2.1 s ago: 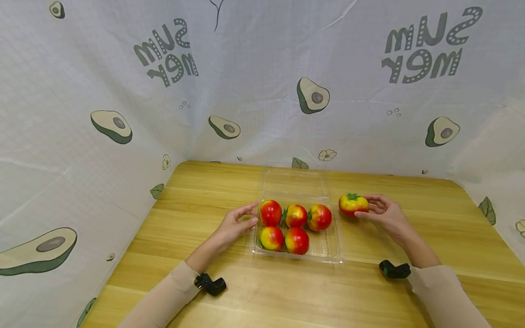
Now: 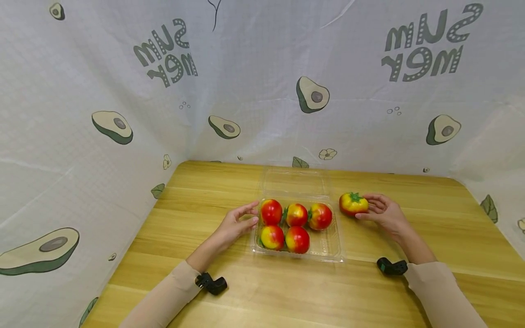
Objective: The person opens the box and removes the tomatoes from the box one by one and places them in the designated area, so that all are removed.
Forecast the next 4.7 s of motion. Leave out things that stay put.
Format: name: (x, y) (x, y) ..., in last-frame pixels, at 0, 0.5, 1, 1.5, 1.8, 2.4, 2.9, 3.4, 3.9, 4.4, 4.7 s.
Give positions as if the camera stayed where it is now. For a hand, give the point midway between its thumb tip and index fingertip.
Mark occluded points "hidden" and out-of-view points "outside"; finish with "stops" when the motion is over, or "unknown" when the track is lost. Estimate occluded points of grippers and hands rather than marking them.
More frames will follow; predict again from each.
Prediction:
right hand: (372, 207) (373, 209) (375, 211) (380, 211) (382, 208) (370, 209) (354, 216) (343, 221) (335, 225) (326, 229) (320, 232)

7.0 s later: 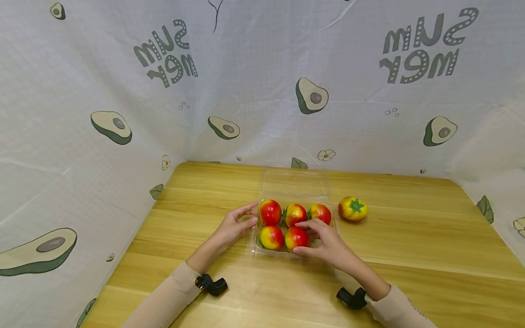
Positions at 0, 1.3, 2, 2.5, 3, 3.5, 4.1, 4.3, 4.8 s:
red and yellow tomato: (297, 239) (298, 239) (299, 239) (301, 238) (303, 238) (306, 236) (312, 231) (314, 230) (323, 226)
right hand: (304, 240) (308, 241) (309, 241) (309, 239) (312, 239) (318, 237) (325, 231) (328, 230) (339, 225)

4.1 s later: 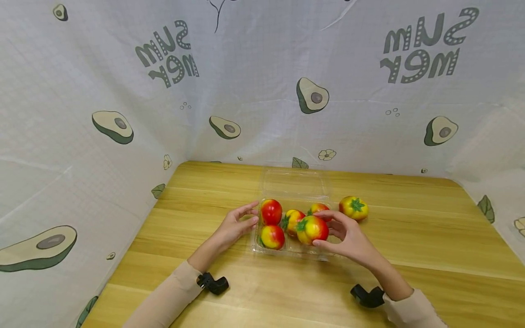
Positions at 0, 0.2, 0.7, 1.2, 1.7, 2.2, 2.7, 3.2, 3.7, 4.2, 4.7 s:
red and yellow tomato: (313, 231) (315, 229) (324, 225) (333, 223) (344, 220) (356, 218) (368, 214) (380, 210) (386, 208) stops
right hand: (326, 231) (329, 229) (339, 224) (350, 221) (360, 220) (373, 218) (386, 215) (399, 212) (407, 211) (413, 209) (408, 211)

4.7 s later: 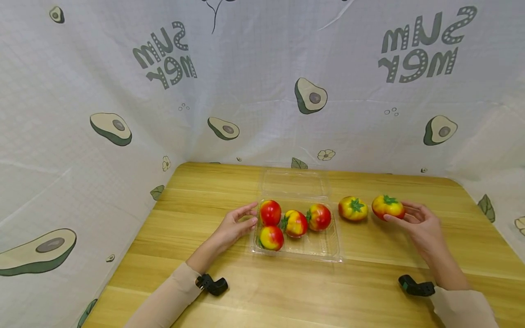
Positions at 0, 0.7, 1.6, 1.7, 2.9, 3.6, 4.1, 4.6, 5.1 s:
right hand: (407, 211) (401, 211) (400, 212) (400, 212) (403, 218) (409, 215) (412, 211) (406, 207) (386, 210)

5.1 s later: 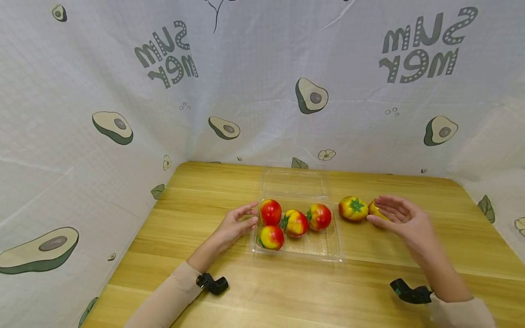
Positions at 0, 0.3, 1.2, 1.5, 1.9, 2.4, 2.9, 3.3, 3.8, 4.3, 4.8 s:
right hand: (387, 210) (371, 214) (344, 221) (332, 225) (318, 229) (304, 234) (302, 233) (299, 232) (288, 233) (282, 235) (279, 236)

